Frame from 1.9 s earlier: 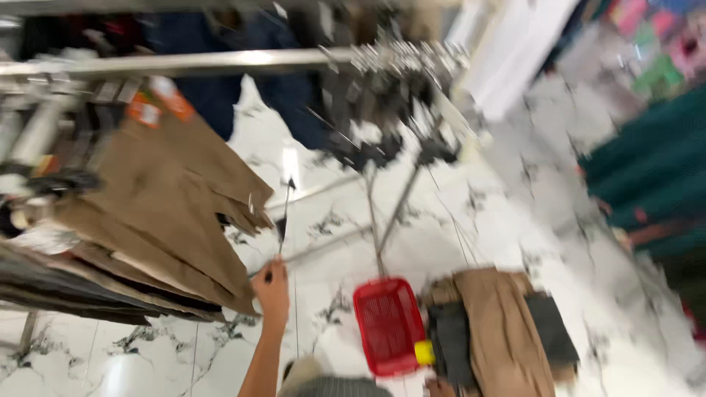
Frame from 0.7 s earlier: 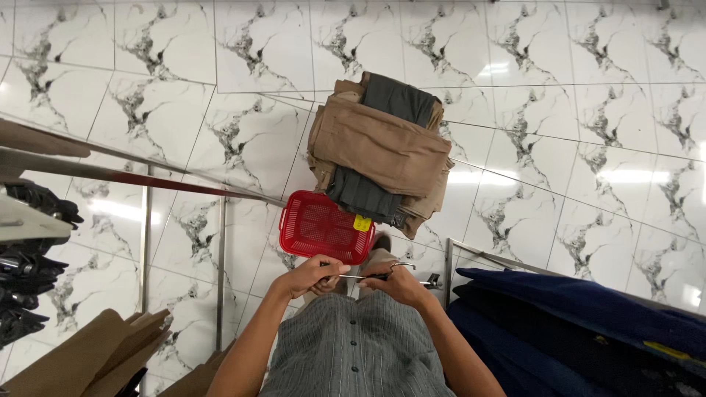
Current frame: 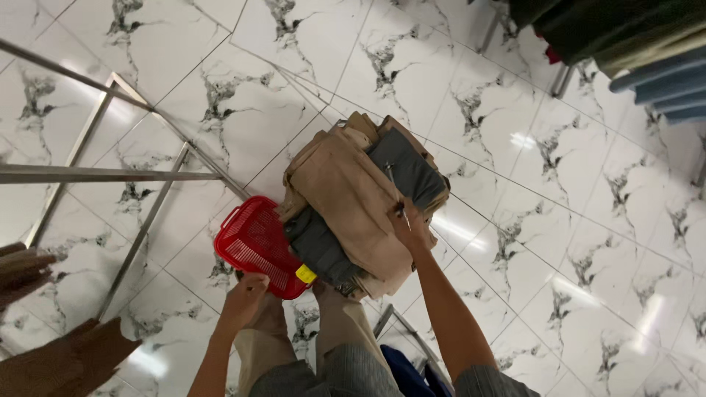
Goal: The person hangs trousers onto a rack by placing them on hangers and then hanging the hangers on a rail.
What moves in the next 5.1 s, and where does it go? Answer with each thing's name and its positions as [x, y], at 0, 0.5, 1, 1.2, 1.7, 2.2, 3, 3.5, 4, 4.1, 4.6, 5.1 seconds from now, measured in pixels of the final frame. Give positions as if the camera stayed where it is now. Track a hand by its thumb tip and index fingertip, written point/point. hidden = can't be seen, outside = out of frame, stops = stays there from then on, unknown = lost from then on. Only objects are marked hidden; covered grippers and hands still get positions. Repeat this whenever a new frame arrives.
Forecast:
metal hanger with black clips: [399, 205] [354, 190] [348, 205] [366, 159] [411, 189] [453, 170] [406, 259] [413, 316] [446, 368] [450, 363] [478, 224] [456, 230]
tan trousers with tags: [351, 207] [355, 202] [337, 208] [333, 218] [319, 243] [342, 217] [376, 206] [398, 251] [373, 316] [365, 315] [382, 219] [388, 219]
left hand: [264, 280]/[266, 278] [315, 232]/[316, 220] [295, 229]/[292, 226] [292, 245]/[285, 234] [248, 265]/[248, 257] [290, 224]/[265, 228] [319, 186]/[315, 156] [377, 196]/[392, 164] [346, 299]/[359, 266] [316, 306]/[323, 283] [329, 193]/[326, 187] [352, 186]/[345, 176]
right hand: [394, 211]/[397, 211] [351, 192]/[354, 186] [329, 200]/[346, 202] [356, 165]/[366, 152] [401, 194]/[406, 186] [447, 170]/[447, 160] [394, 258]/[395, 254] [397, 325]/[398, 313] [444, 389]/[433, 382] [443, 379]/[437, 371] [468, 222]/[470, 225] [441, 221]/[450, 226]

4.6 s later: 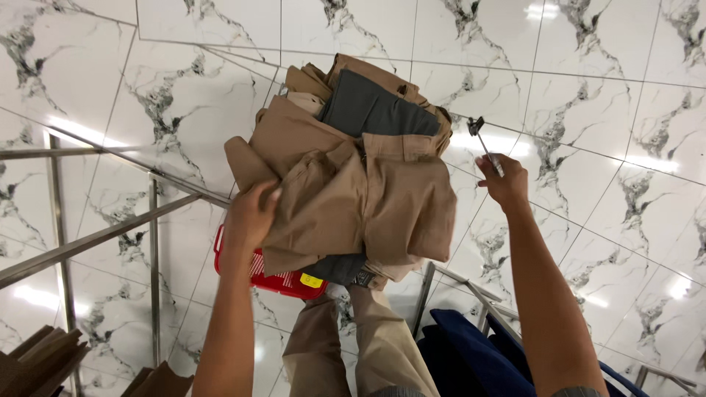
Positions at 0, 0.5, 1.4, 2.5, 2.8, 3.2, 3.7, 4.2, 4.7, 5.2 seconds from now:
metal hanger with black clips: [491, 158] [463, 175] [487, 149] [399, 129] [383, 125] [388, 137] [379, 131] stops
tan trousers with tags: [353, 204] [359, 204] [362, 179] [349, 188] [347, 192] [348, 189] [351, 188] [352, 191] [341, 190] [339, 193]
left hand: [279, 192]/[277, 183] [302, 173]/[291, 162] [305, 143]/[282, 112] [292, 148]/[279, 143] [273, 149]/[268, 144] [313, 150]/[308, 136] [342, 157]/[343, 135] [296, 114]/[270, 104] [294, 125]/[278, 120] [306, 133]/[300, 117]
right hand: [476, 159]/[481, 161] [440, 169]/[455, 170] [481, 142]/[483, 137] [392, 137]/[403, 118] [369, 133]/[381, 105] [383, 146]/[384, 124] [366, 138]/[379, 115] [359, 132]/[389, 110] [315, 125]/[317, 106] [322, 135]/[324, 128]

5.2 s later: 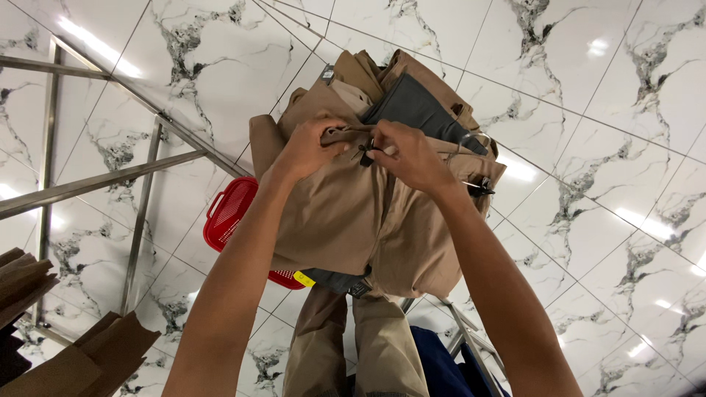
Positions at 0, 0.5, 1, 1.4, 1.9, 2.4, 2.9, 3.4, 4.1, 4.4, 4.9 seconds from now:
metal hanger with black clips: [432, 160] [444, 177] [450, 186] [427, 161] [422, 150] [414, 142] [412, 138] [408, 125] [414, 117] [412, 124] [432, 124]
tan trousers with tags: [370, 215] [367, 222] [369, 229] [368, 228] [365, 225] [367, 223] [373, 220] [384, 215] [392, 211] [404, 209] [419, 210]
left hand: [351, 140]/[348, 119] [355, 153]/[359, 139] [351, 159]/[353, 137] [348, 158]/[347, 146] [339, 158]/[334, 145] [336, 158]/[330, 149] [351, 151]/[344, 128] [340, 123]/[334, 118] [464, 135]/[466, 118] [471, 162]/[480, 139] [507, 153]/[502, 138]
right hand: [370, 150]/[374, 143] [375, 160]/[376, 136] [386, 164]/[388, 146] [356, 155]/[351, 141] [349, 155]/[345, 140] [348, 153]/[344, 137] [348, 156]/[357, 116] [466, 127]/[477, 129] [481, 173]/[489, 163] [478, 168]/[479, 166] [478, 172]/[476, 170]

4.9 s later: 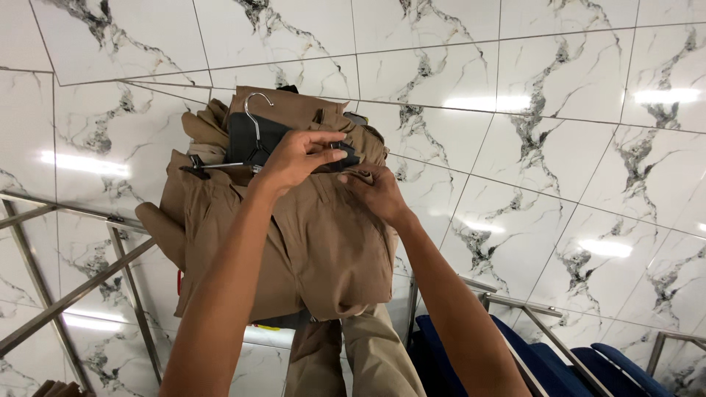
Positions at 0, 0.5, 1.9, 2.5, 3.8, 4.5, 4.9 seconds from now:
metal hanger with black clips: [258, 159] [266, 156] [268, 161] [275, 157] [260, 166] stops
tan trousers with tags: [289, 243] [291, 245] [292, 243] [284, 243] [261, 250] [254, 256] [255, 254]
left hand: [347, 152]/[346, 135] [350, 157]/[346, 140] [340, 161]/[327, 127] [199, 168]/[204, 180] [195, 195]/[201, 206] [168, 193]/[176, 192] [165, 195]/[175, 191]
right hand: [340, 177]/[340, 175] [337, 175]/[337, 174] [349, 162]/[351, 147] [339, 161]/[346, 150] [180, 182]/[183, 173] [180, 184]/[187, 175] [175, 182]/[184, 175]

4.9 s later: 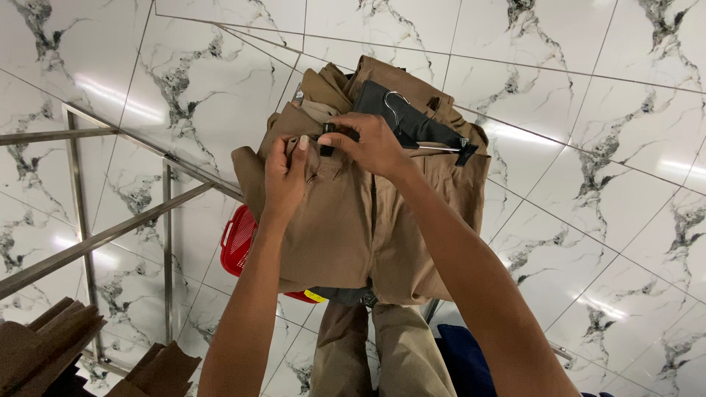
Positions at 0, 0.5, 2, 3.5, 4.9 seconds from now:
metal hanger with black clips: [400, 138] [397, 136] [393, 136] [393, 148] outside
tan trousers with tags: [370, 221] [373, 221] [378, 221] [377, 228] outside
left hand: [300, 142]/[305, 141] [331, 143]/[322, 145] [318, 133]/[318, 139] [344, 163]/[342, 141] outside
right hand: [322, 131]/[324, 127] [441, 104]/[448, 96] [483, 140]/[476, 140] [448, 169]/[446, 153] outside

